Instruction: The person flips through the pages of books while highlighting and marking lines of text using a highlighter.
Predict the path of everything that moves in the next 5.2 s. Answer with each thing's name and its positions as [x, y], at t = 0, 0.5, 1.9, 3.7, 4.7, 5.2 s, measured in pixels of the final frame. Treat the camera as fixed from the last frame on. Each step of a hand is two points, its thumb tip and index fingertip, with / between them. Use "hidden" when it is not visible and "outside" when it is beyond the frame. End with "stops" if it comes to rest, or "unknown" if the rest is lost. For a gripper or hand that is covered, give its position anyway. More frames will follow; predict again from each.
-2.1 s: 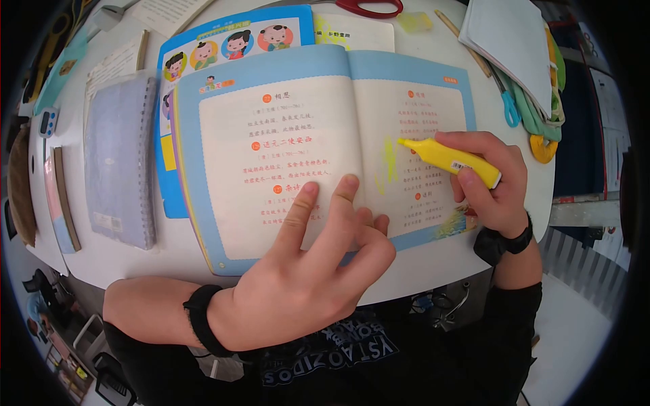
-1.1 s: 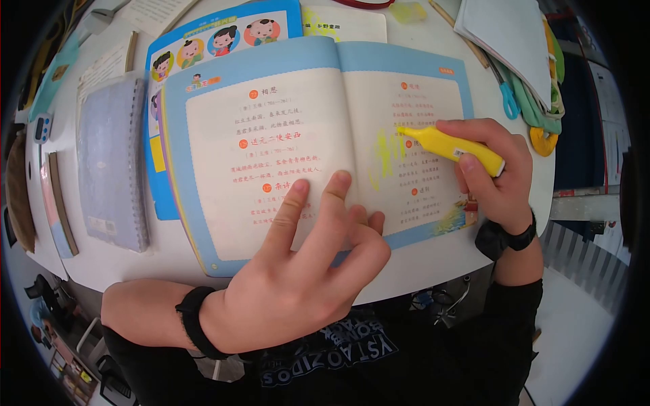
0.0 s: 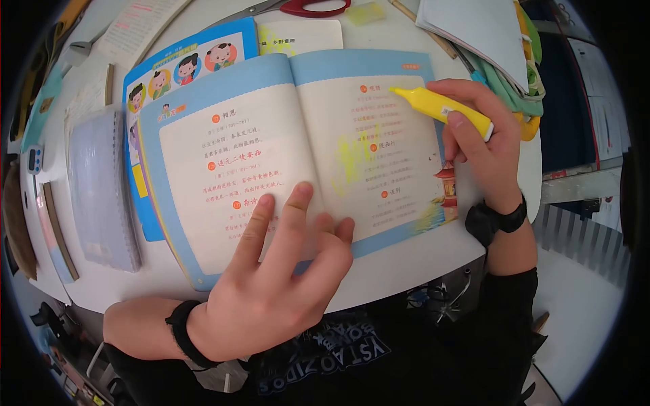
yellow highlighter: [445, 110] [457, 109] [468, 123] [468, 86] [474, 95] [475, 94]
left hand: [314, 253]/[333, 228] [310, 266]/[336, 226] [307, 267]/[337, 226] unknown
right hand: [453, 112]/[437, 87] [462, 110]/[448, 87] [472, 126]/[456, 103] [468, 87]/[456, 74] [476, 91]/[466, 82] [471, 99]/[465, 83]

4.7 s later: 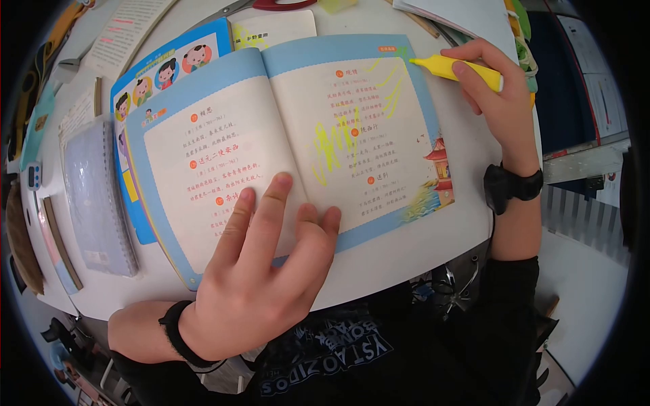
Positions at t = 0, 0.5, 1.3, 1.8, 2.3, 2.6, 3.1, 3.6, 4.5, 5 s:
yellow highlighter: [458, 71] [458, 69] [453, 67] [451, 117] [454, 117] [455, 116] [452, 126] [453, 127] [449, 121] [451, 134]
left hand: [296, 261]/[322, 215] [294, 261]/[323, 215] [297, 260]/[323, 216] [297, 260]/[324, 214] [296, 262]/[323, 215] [295, 260]/[322, 214] [295, 261]/[323, 214] [294, 262]/[323, 214] [291, 254]/[314, 205] [291, 253]/[319, 206]
right hand: [459, 66]/[449, 58] [455, 74]/[446, 59] [459, 77]/[451, 53] [446, 118]/[440, 104] [450, 119]/[444, 109] [451, 112]/[443, 99] [451, 126]/[444, 113] [450, 125]/[444, 114] [438, 136]/[430, 112] [429, 138]/[452, 137]

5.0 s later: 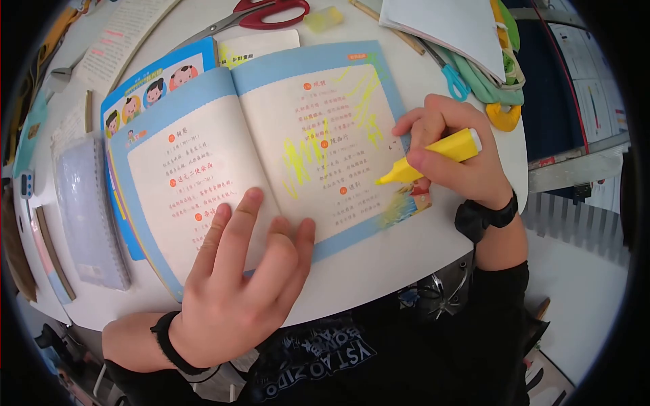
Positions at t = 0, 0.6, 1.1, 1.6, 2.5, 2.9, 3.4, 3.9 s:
yellow highlighter: [432, 156] [430, 158] [436, 152] [440, 169] [460, 111] [463, 89] [425, 99] [391, 252]
left hand: [276, 270]/[302, 227] [276, 269]/[301, 228] [276, 270]/[301, 227] [275, 269]/[302, 228] [279, 254]/[300, 233] [276, 263]/[299, 230] [273, 270]/[305, 228] [320, 367]/[334, 356]
right hand: [409, 161]/[433, 158] [406, 166]/[434, 160] [411, 148]/[435, 149] [411, 171]/[440, 165] [432, 127]/[436, 120] [433, 101]/[426, 74] [417, 124]/[409, 101] [384, 312]/[373, 274]

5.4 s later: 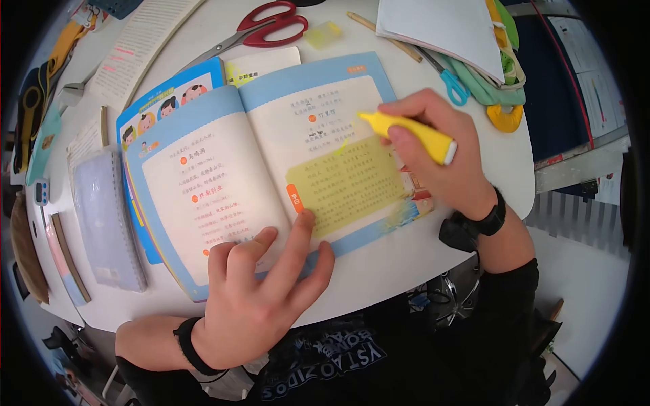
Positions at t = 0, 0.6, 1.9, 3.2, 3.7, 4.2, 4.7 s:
yellow highlighter: [410, 134] [413, 144] [406, 111] [416, 116] [413, 179] [403, 189] [407, 183]
right hand: [387, 141]/[387, 121] [392, 149]/[397, 134] [393, 125]/[399, 95] [402, 118]/[412, 110] [410, 195]/[404, 175] [403, 207]/[401, 189] [406, 197]/[403, 176]

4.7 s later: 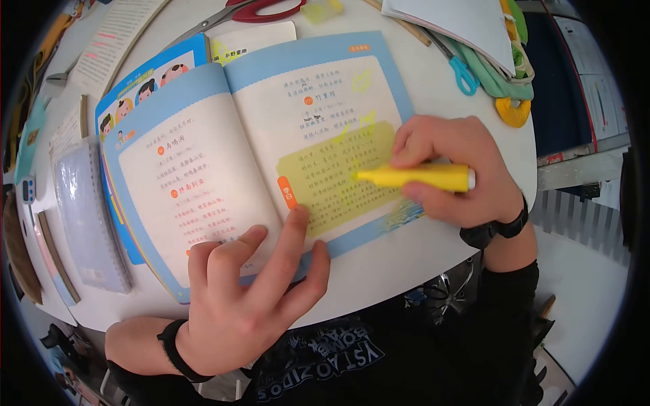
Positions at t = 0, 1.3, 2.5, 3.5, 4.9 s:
yellow highlighter: [416, 178] [449, 139] [421, 153] [439, 132] [453, 112]
right hand: [415, 193]/[412, 169] [438, 142]/[445, 141] [411, 175]/[412, 153] [422, 144]/[428, 135] [443, 107]/[448, 111]

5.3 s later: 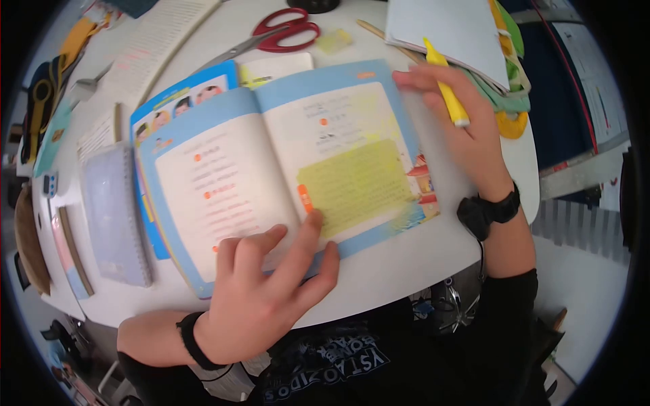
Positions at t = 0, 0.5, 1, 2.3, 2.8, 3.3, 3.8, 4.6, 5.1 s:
yellow highlighter: [447, 83] [425, 95] [449, 96] [367, 160] [373, 153] [418, 122] [385, 172] [414, 138] [411, 132]
left hand: [290, 271]/[318, 251] [293, 272]/[320, 259] [295, 281]/[306, 274] [321, 294]/[334, 261] [322, 293]/[335, 261] [322, 297]/[337, 259] stops
right hand: [426, 100]/[420, 79] [424, 114]/[413, 105] [430, 120]/[427, 99] [372, 174]/[345, 133] [376, 166]/[354, 132] [415, 130]/[395, 108] [393, 174]/[372, 141] [413, 150]/[399, 129] [418, 146]/[397, 112]

